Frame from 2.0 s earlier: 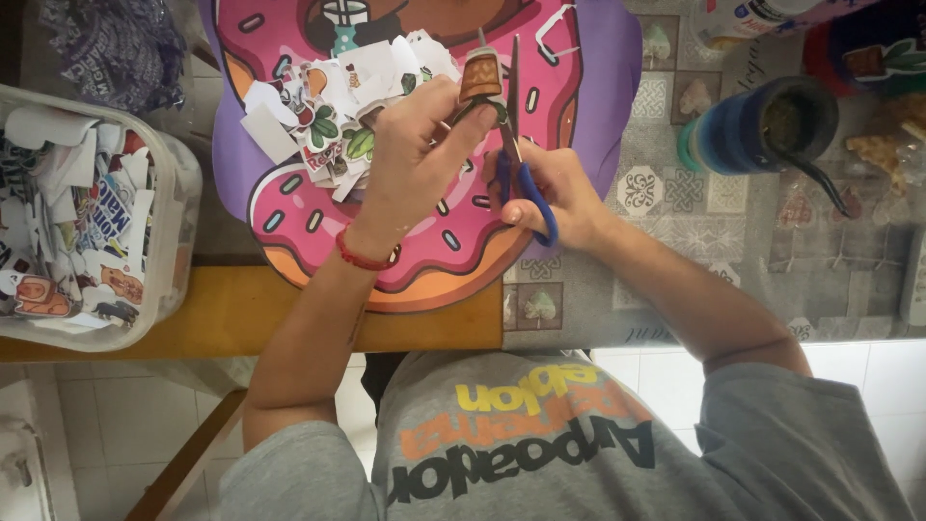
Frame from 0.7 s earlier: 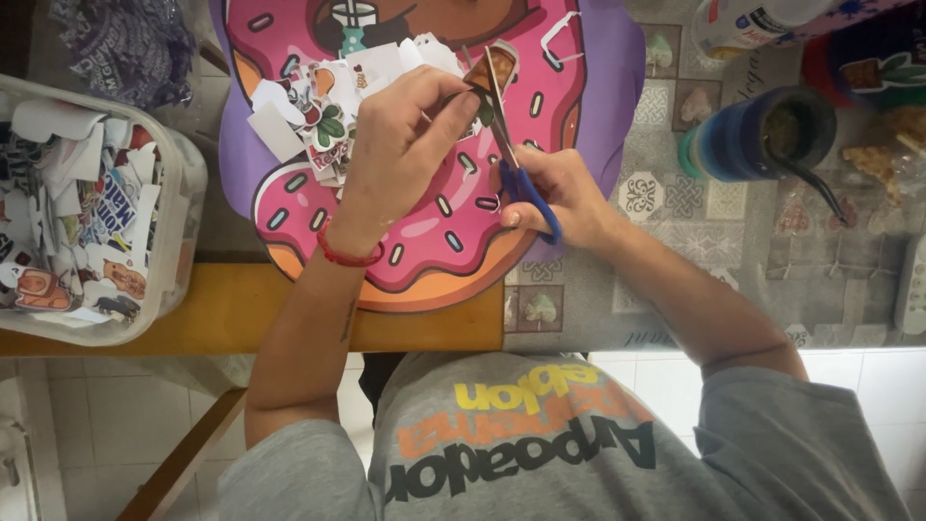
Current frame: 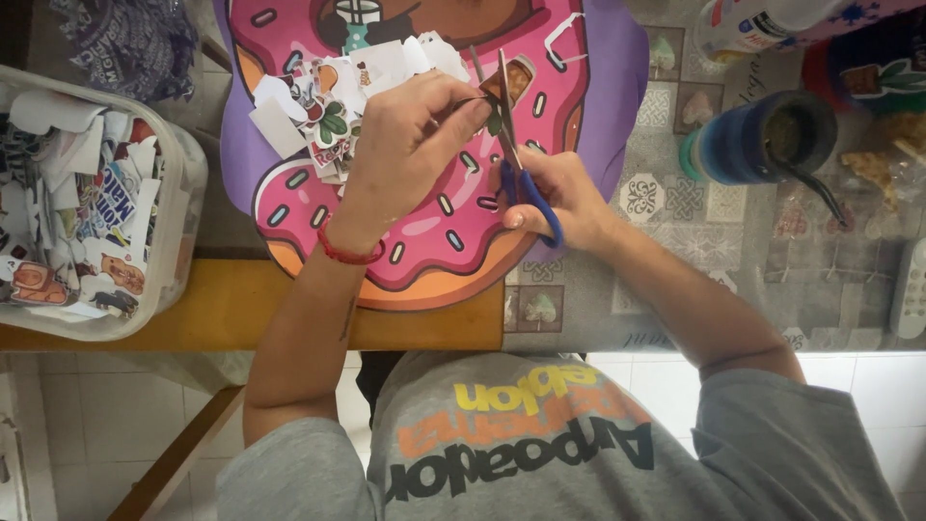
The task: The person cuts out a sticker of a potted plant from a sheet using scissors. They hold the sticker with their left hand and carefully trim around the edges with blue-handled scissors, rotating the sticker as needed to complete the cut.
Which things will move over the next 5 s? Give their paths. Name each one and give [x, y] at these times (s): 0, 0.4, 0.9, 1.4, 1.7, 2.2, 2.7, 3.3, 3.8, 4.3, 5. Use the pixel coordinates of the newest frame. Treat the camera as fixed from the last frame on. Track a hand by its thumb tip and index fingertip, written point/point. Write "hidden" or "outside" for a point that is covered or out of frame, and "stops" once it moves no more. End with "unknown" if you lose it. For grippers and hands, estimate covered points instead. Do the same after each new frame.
potted plant sticker: [498, 95] [495, 98] [503, 98] [511, 105] [511, 105] [512, 114] [514, 114] [522, 117] [509, 117] stops
left hand: [485, 105]/[484, 117] [481, 103]/[480, 115] [493, 108]/[487, 123] [500, 115]/[499, 125] [502, 118]/[498, 129] [496, 114]/[498, 120] [499, 121]/[491, 139] [500, 120]/[501, 131] [489, 117]/[457, 150] stops
right hand: [505, 219]/[497, 195] [505, 220]/[508, 201] [506, 219]/[501, 197] [508, 219]/[498, 192] [510, 217]/[500, 191] [522, 214]/[497, 188] [524, 214]/[500, 189] [531, 210]/[504, 192] [534, 212]/[508, 199] [528, 214]/[507, 203] [524, 208]/[509, 200]

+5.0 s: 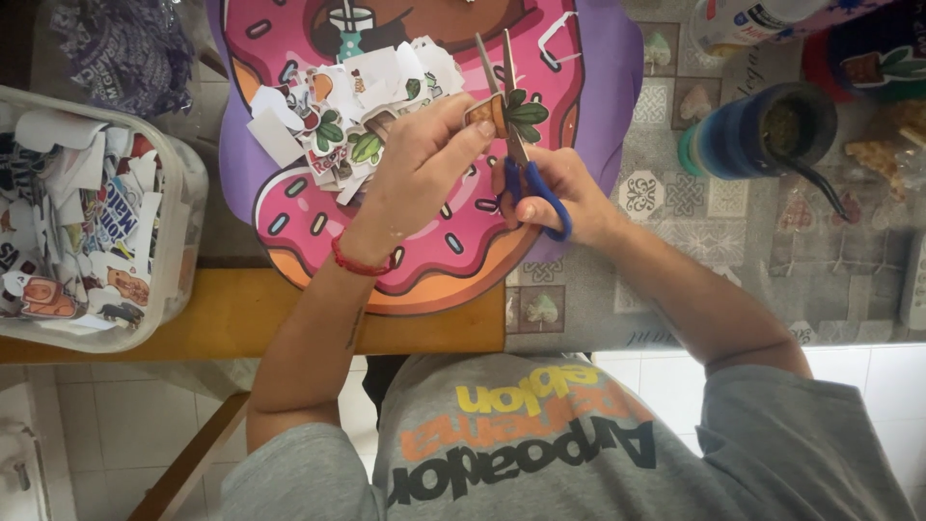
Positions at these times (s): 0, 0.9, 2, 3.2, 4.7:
potted plant sticker: [505, 116] [493, 114] [473, 115] stops
left hand: [485, 121]/[455, 157] [471, 110]/[461, 144] [463, 94]/[474, 105] [474, 103]/[466, 122] [470, 101]/[473, 115]
right hand: [517, 208]/[504, 201] [510, 209]/[509, 200] [504, 221]/[501, 202] stops

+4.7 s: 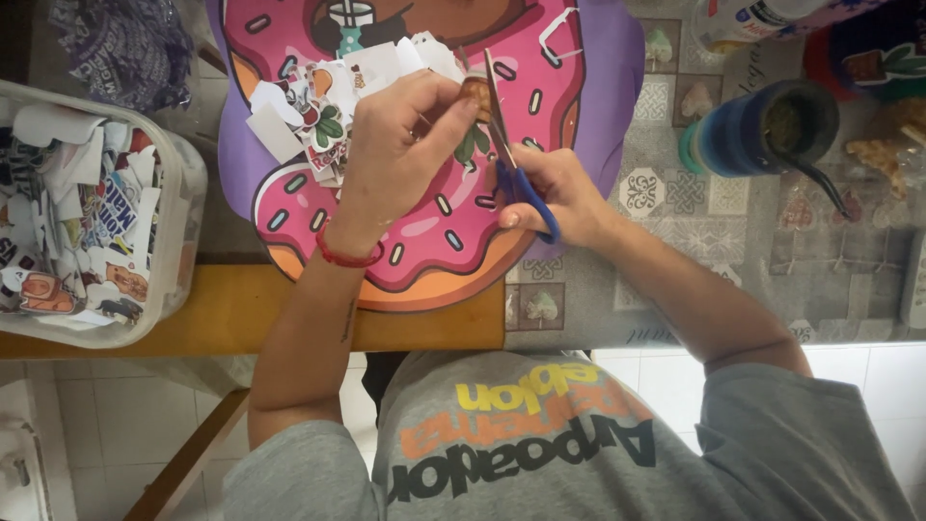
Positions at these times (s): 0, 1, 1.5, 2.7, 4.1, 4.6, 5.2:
potted plant sticker: [475, 116] [497, 124] [497, 123] [497, 133] [484, 115] [478, 118] [472, 133]
left hand: [471, 99]/[474, 114] [491, 113]/[490, 128] [492, 113]/[493, 126] [495, 119]/[498, 130] [483, 105]/[485, 122] [478, 108]/[474, 124] [471, 117]/[468, 134]
right hand: [500, 220]/[497, 194] [511, 214]/[494, 190] [505, 210]/[498, 191] [508, 205]/[487, 163] [501, 213]/[492, 191] [498, 216]/[495, 196] [494, 221]/[496, 203]

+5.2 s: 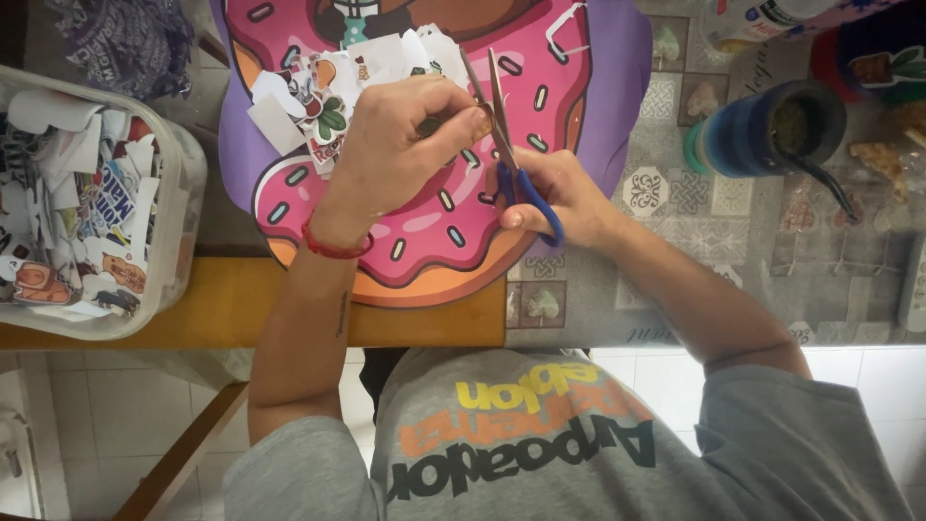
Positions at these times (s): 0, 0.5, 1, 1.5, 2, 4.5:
blue-handled scissors: [505, 149] [504, 150] [503, 153] [503, 151] [519, 138] [536, 113]
potted plant sticker: [479, 127] [480, 135] [479, 143] [476, 142] [473, 102] hidden
left hand: [478, 110]/[474, 128] [478, 116]/[475, 137] [480, 125]/[478, 148] [479, 125]/[480, 146] [479, 97]/[465, 140] unknown
right hand: [500, 217]/[501, 199] [504, 220]/[498, 202] [506, 225]/[493, 202] [505, 222]/[502, 206] [507, 205]/[503, 186] [537, 151]/[503, 154]

